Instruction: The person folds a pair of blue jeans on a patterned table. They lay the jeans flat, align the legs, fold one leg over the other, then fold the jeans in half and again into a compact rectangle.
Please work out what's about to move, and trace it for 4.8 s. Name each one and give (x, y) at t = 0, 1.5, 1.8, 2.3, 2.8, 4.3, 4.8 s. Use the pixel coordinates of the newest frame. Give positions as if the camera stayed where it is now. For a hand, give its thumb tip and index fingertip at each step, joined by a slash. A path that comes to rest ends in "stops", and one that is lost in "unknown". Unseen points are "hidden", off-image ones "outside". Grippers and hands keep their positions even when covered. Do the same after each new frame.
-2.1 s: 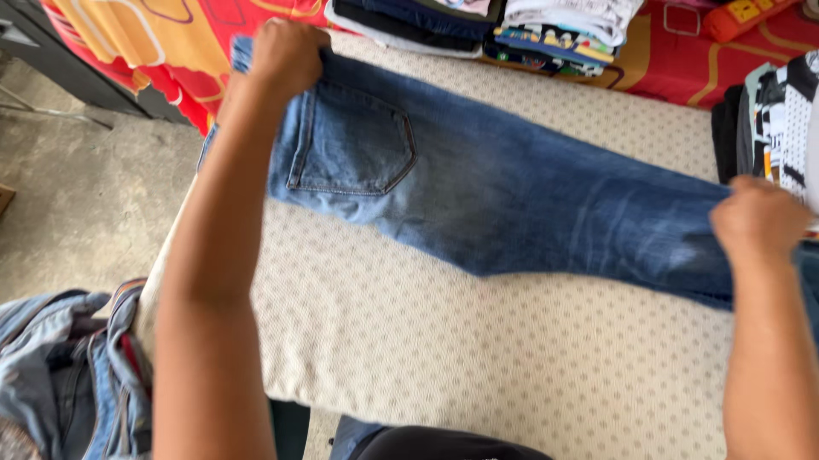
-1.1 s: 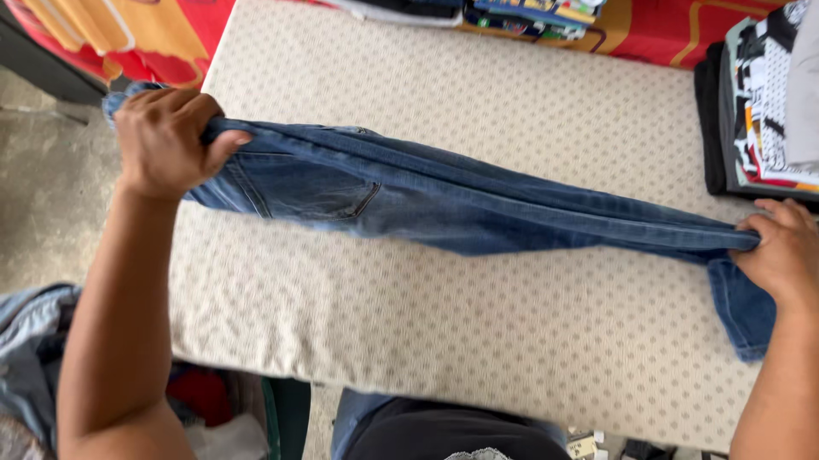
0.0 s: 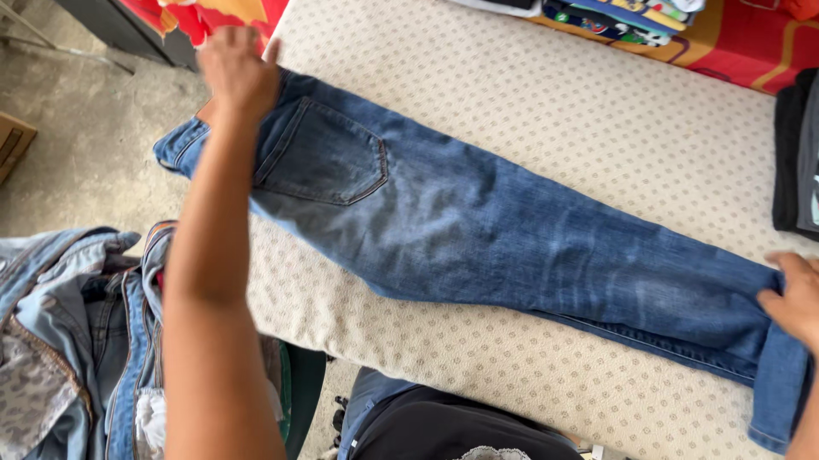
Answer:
blue jeans: (493, 233) (468, 208) (464, 211) (461, 203) (452, 200) (462, 211) (456, 212)
left hand: (276, 46)/(255, 43) (255, 81)/(235, 55) (236, 108)/(228, 90) (215, 108)/(199, 132) (262, 99)/(253, 83) (367, 118)/(359, 97) (181, 129)/(174, 136)
right hand: (753, 279)/(761, 252) (485, 153)/(499, 147) (515, 157)/(526, 163) (507, 148)/(529, 156) (462, 224)/(465, 222) (309, 284)/(332, 257) (322, 279)/(331, 271)

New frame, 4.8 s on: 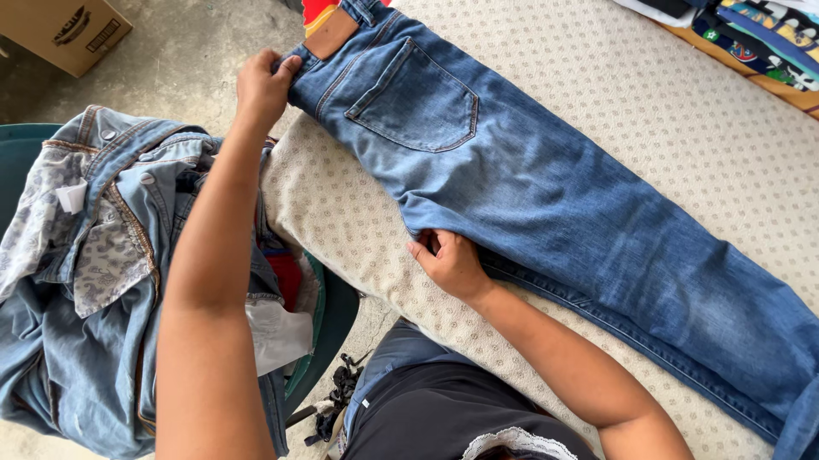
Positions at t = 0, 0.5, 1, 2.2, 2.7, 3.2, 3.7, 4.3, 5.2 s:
blue jeans: (557, 211) (547, 202) (548, 209) (543, 200) (565, 207) (561, 208) (605, 219) (567, 206) (556, 202)
left hand: (295, 58)/(284, 64) (273, 20)/(269, 25) (292, 46)/(263, 29) (507, 60)/(489, 64) (576, 99)/(542, 95) (685, 195)/(650, 183) (685, 188)/(656, 178) (684, 189)/(664, 176) (687, 181)/(654, 176)
right hand: (408, 244)/(417, 239) (396, 248)/(420, 250) (406, 248)/(406, 254) (749, 223)/(749, 256) (779, 329)/(810, 301) outside (728, 394)/(726, 339) outside outside

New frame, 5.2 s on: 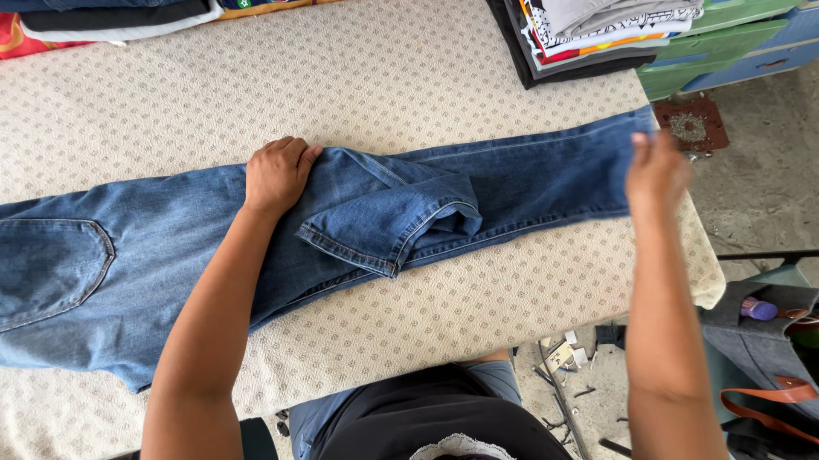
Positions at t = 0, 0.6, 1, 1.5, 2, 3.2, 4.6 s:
blue jeans: (250, 243) (253, 241) (256, 241) (250, 242) (245, 244) (256, 241) (282, 240)
left hand: (318, 148)/(303, 159) (328, 154)/(310, 158) (335, 161)/(312, 161) (332, 160)/(308, 161) (327, 154)/(308, 158) (324, 150)/(311, 156) (345, 159)/(342, 151)
right hand: (658, 130)/(646, 149) (634, 125)/(649, 140) (598, 121)/(615, 102) (577, 152)/(602, 117) (450, 206)/(447, 167) (589, 123)/(585, 116) (648, 184)/(652, 140)

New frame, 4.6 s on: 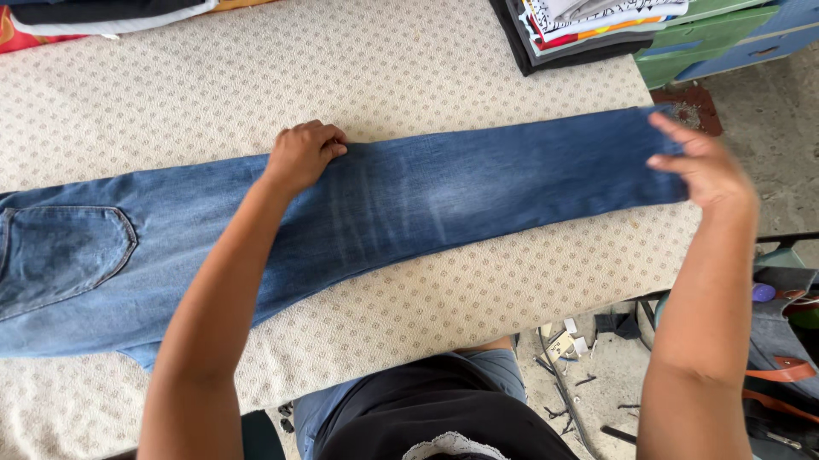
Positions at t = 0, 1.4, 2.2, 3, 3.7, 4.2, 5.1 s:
left hand: (343, 146)/(340, 139) (92, 161)/(77, 188) (348, 126)/(333, 148) (377, 142)/(386, 131) (419, 257)/(420, 243) (445, 234)/(429, 229) (497, 237)/(507, 198)
right hand: (652, 164)/(656, 118) (647, 121)/(635, 109) (377, 260)/(370, 246) (389, 265)/(384, 260) (537, 217)/(533, 214) (529, 202)/(531, 204) (551, 129)/(558, 117)

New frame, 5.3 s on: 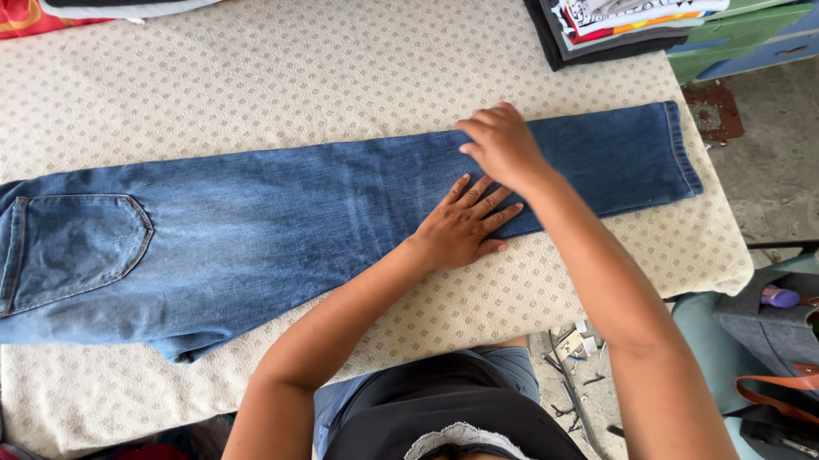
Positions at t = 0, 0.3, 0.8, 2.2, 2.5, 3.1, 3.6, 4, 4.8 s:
left hand: (508, 246)/(518, 205) (508, 249)/(505, 211) (510, 247)/(510, 211) (508, 245)/(519, 202) (509, 245)/(521, 203) (511, 245)/(521, 202) (509, 249)/(516, 208) (516, 217)/(514, 183) (498, 119)/(473, 124)
right hand: (466, 145)/(463, 129) (472, 182)/(479, 186) (466, 173)/(476, 173) (480, 129)/(484, 123) (513, 120)/(519, 112) (461, 130)/(464, 121) (495, 174)/(488, 139) (650, 101)/(668, 90) (672, 86)/(679, 96)

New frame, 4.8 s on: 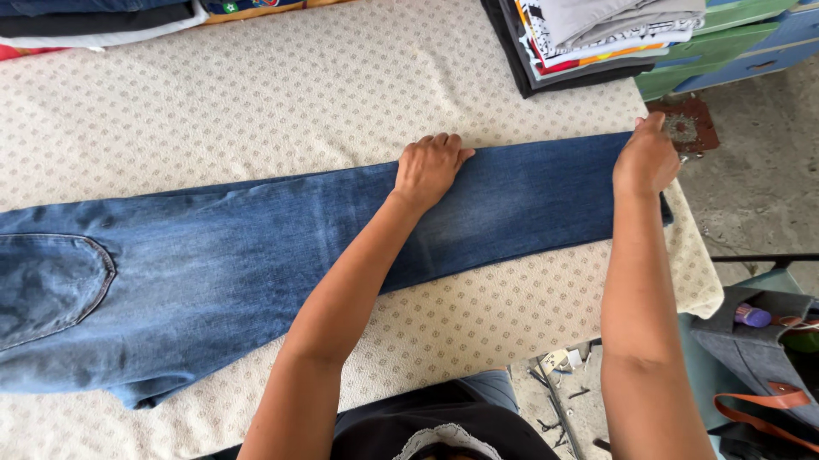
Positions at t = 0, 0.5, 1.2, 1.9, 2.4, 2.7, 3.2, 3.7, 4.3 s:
blue jeans: (262, 262) (260, 257) (268, 255) (264, 257) (268, 263) (265, 261) (273, 260) stops
left hand: (473, 152)/(449, 156) (314, 170)/(299, 173) (312, 213)/(306, 182) (323, 204)/(324, 184) (316, 241)/(323, 227) (317, 203)/(308, 189) (316, 202)/(309, 180) (112, 223)/(95, 204) (57, 181)/(48, 195)
right hand: (643, 119)/(650, 129) (639, 124)/(653, 124) (302, 327)/(260, 305) (305, 343)/(263, 306) (305, 343)/(263, 306) (303, 345)/(260, 307) (304, 344)/(260, 307) (305, 349)/(259, 313) (429, 174)/(426, 165)

